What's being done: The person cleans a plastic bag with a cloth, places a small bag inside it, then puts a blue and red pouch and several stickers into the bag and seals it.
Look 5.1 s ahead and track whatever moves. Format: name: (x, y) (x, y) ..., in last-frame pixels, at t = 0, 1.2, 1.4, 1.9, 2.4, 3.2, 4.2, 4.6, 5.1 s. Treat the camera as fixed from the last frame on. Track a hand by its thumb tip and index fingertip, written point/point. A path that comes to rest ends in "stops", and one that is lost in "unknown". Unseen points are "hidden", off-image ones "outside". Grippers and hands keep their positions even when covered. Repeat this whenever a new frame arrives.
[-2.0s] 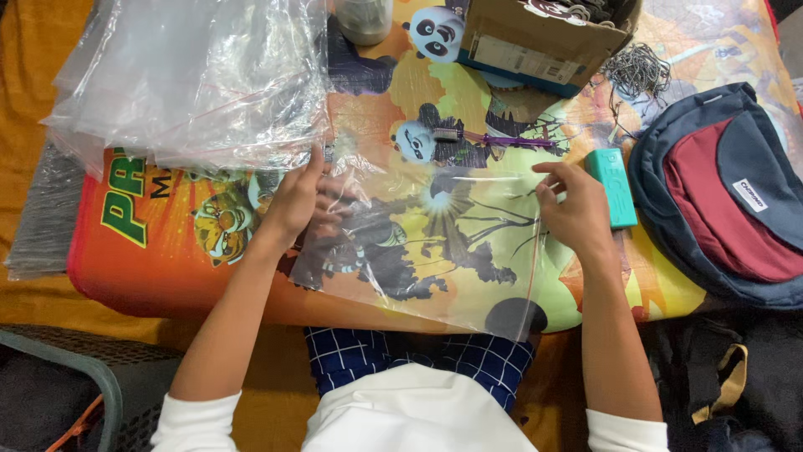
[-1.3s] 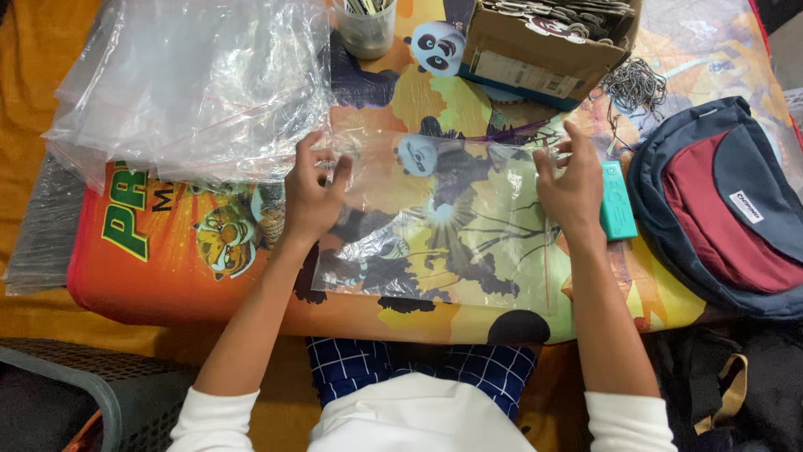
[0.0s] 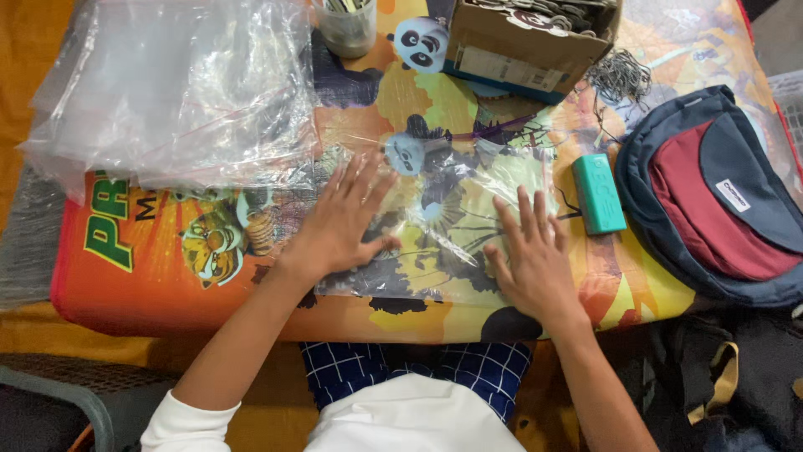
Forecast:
teal rectangular block: (598, 193) (598, 193) (598, 193) (594, 179) (391, 251) (481, 225) (409, 165) (383, 170) (557, 161)
left hand: (408, 247)/(395, 174) (332, 140)/(324, 143) (317, 121)/(319, 119) (411, 237)/(411, 181) (374, 248)/(375, 204) (388, 248)/(363, 199) (369, 244)/(360, 199) (362, 208)/(364, 171) (378, 213)/(363, 167)
right hand: (482, 243)/(495, 198) (470, 261)/(485, 217) (475, 260)/(485, 217) (575, 193)/(620, 162) (384, 280)/(382, 232) (466, 240)/(490, 199) (394, 186)/(395, 145) (371, 190)/(370, 156) (544, 171)/(555, 140)

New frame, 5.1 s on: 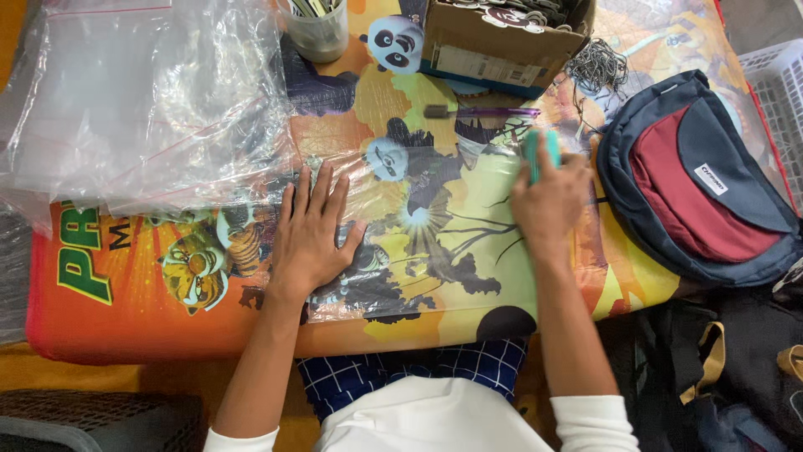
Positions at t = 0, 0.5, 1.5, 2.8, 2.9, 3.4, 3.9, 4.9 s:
clear plastic zip bag: (420, 232) (420, 232) (420, 232) (420, 232) (420, 232) (420, 232) (420, 232) (422, 181)
teal rectangular block: (542, 158) (510, 249) (561, 195) (507, 190) (478, 209) (521, 157) (536, 156) hidden
left hand: (365, 224)/(346, 177) (372, 226)/(354, 175) (375, 227)/(355, 175) (373, 227)/(351, 176) (373, 226)/(351, 175) (373, 227)/(352, 176) (373, 229)/(351, 179) (315, 119)/(318, 118)
right hand: (529, 168)/(538, 137) (495, 264)/(494, 231) (545, 201)/(557, 171) (495, 200)/(501, 169) (469, 222)/(469, 192) (507, 170)/(518, 136) (523, 172)/(538, 133) (534, 137)/(530, 129)

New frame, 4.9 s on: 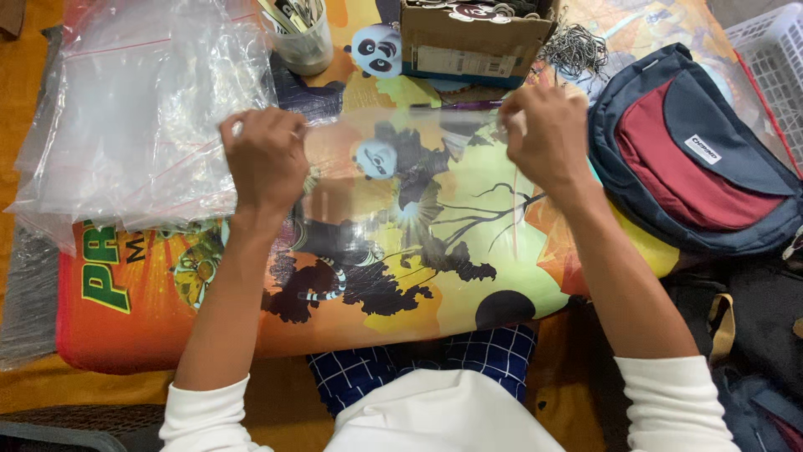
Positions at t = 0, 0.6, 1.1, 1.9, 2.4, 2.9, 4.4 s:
clear plastic zip bag: (408, 176) (424, 202) (436, 209) (424, 207) stops
teal rectangular block: hidden (570, 161) (570, 161) (405, 247) (551, 210) (499, 172) (448, 224)
left hand: (301, 126)/(304, 125) (319, 269)/(327, 255) (374, 279)/(384, 232) (387, 271)/(372, 222) (384, 281)/(370, 230) stops
right hand: (512, 123)/(506, 116) (523, 269)/(508, 268) (540, 183)/(576, 147) (401, 269)/(392, 238) (536, 224)/(549, 193) (489, 195)/(488, 168) (444, 246)/(438, 217)

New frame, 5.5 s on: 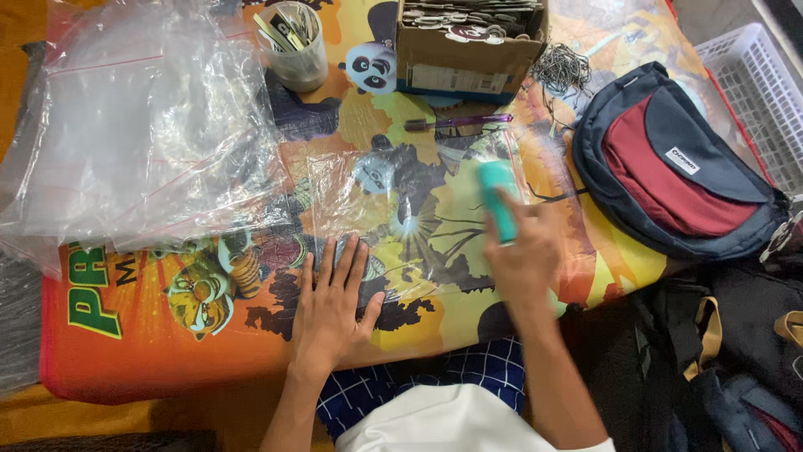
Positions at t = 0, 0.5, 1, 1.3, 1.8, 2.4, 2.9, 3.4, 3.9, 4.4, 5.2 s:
clear plastic zip bag: (424, 220) (424, 220) (424, 220) (424, 220) (424, 220) (412, 215) (401, 217) (392, 209) (392, 213) (381, 206) (381, 200)
teal rectangular block: (498, 198) (511, 167) (410, 194) (528, 152) (384, 193) (563, 167) stops
left hand: (384, 296)/(367, 245) (383, 294)/(367, 244) (382, 293)/(366, 242) (382, 293)/(365, 243) (379, 292)/(359, 241) (349, 281)/(334, 239) (457, 285)/(446, 261) (480, 247)/(474, 251) (471, 245)/(476, 264) (457, 236)/(449, 253) (400, 214)/(389, 228)
right hand: (491, 218)/(497, 191) (503, 185)/(511, 164) (402, 215)/(407, 189) (514, 165)/(529, 144) (381, 216)/(385, 187) (535, 203)/(567, 185) (494, 257)/(496, 254) (467, 274)/(470, 266) (458, 267)/(462, 253) (483, 262)/(464, 240) (536, 263)/(514, 274)

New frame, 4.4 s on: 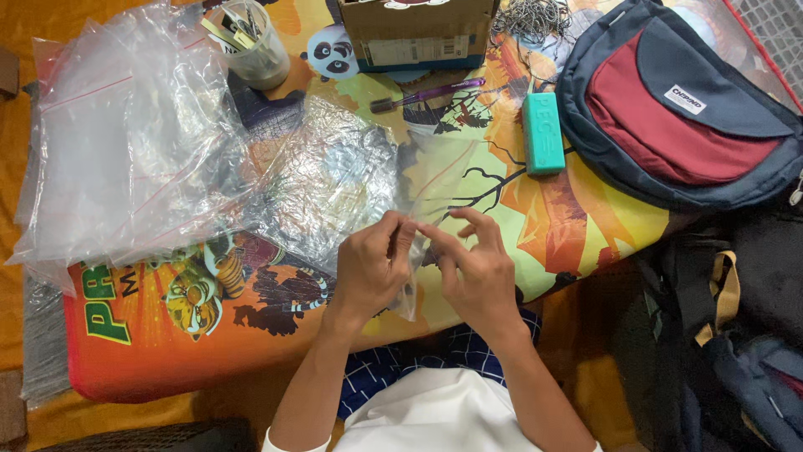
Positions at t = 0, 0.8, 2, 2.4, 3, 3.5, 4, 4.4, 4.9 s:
clear plastic zip bag: (358, 195) (363, 188) (307, 173) (307, 173) (307, 173) (307, 173) (331, 155) (349, 164) (330, 156)
blue and red pouch: (674, 107) (674, 107) (680, 100) (679, 112) (603, 93) (457, 225) (562, 199) (542, 197) (528, 204)
left hand: (411, 220)/(410, 238) (356, 203)/(346, 219) (661, 166)/(603, 143) (646, 141)/(567, 129) (514, 161)/(478, 87) (404, 256)/(393, 198) (409, 277)/(394, 229) (383, 247)/(369, 238) (369, 219)/(355, 227)
right hand: (450, 244)/(423, 223) (512, 238)/(487, 252) (749, 122)/outside (745, 118)/(758, 140) (728, 180)/(747, 123) (534, 227)/(538, 195) (619, 232)/(593, 213) (573, 209)/(575, 202) (567, 207)/(582, 180)

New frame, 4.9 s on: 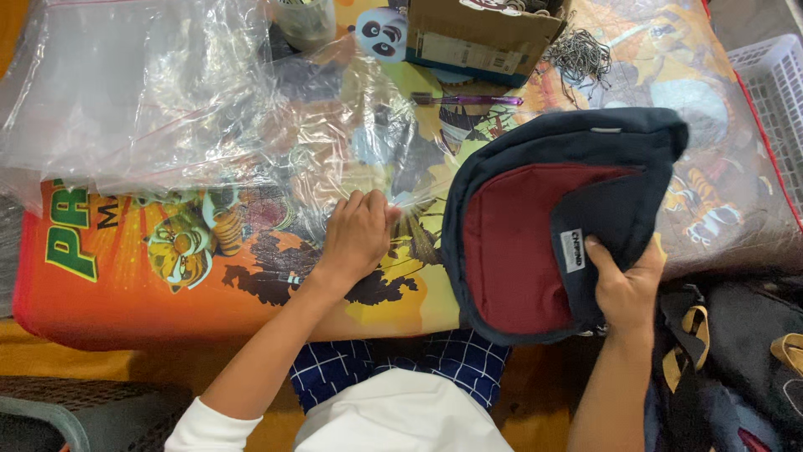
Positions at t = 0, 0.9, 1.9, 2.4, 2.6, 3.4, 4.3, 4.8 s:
clear plastic zip bag: (351, 138) (353, 130) (357, 129) (354, 126) (360, 130) (370, 124) (370, 127) (373, 131)
blue and red pouch: (556, 229) (473, 296) (468, 282) (467, 256) (463, 251) (450, 235) (441, 235) (444, 227)
left hand: (396, 209)/(379, 214) (400, 198)/(383, 182) (383, 191)/(387, 188) (345, 222)/(355, 200) (350, 229)/(345, 229) (353, 222)/(324, 219) (345, 218)/(318, 191) (352, 224)/(320, 196)
right hand: (590, 239)/(609, 217) (483, 230)/(503, 259) (466, 213)/(486, 243) (488, 181)/(499, 216) (489, 181)/(494, 220) (502, 163)/(505, 201) (452, 179)/(459, 130) (474, 157)/(474, 130)

